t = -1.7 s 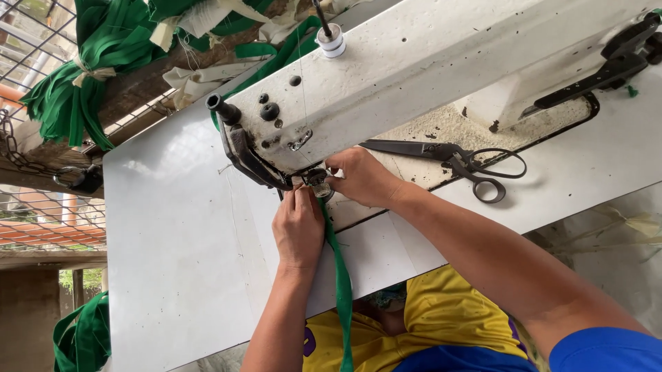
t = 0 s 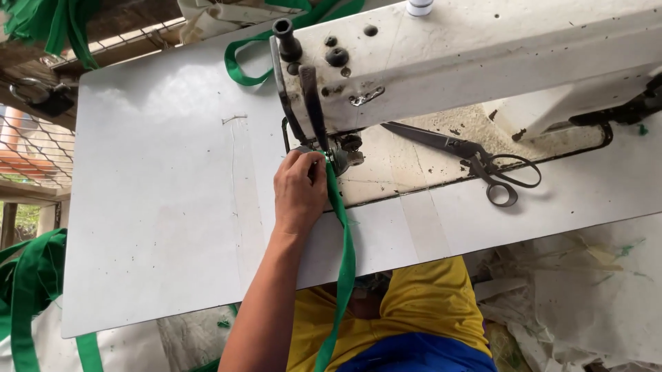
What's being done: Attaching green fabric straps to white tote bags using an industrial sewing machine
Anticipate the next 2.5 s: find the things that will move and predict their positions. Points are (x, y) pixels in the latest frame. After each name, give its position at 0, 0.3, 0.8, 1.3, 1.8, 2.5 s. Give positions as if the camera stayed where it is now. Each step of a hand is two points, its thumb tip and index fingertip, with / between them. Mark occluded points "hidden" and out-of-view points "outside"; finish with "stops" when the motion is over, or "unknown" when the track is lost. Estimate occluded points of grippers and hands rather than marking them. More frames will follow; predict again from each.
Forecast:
black metal scissors: (471, 153) (471, 153) (488, 131) stops
left hand: (319, 160)/(322, 158) (321, 159)/(323, 158) (310, 160)/(307, 168) (299, 166)/(299, 181) (312, 163)/(313, 170) (313, 157)/(315, 160)

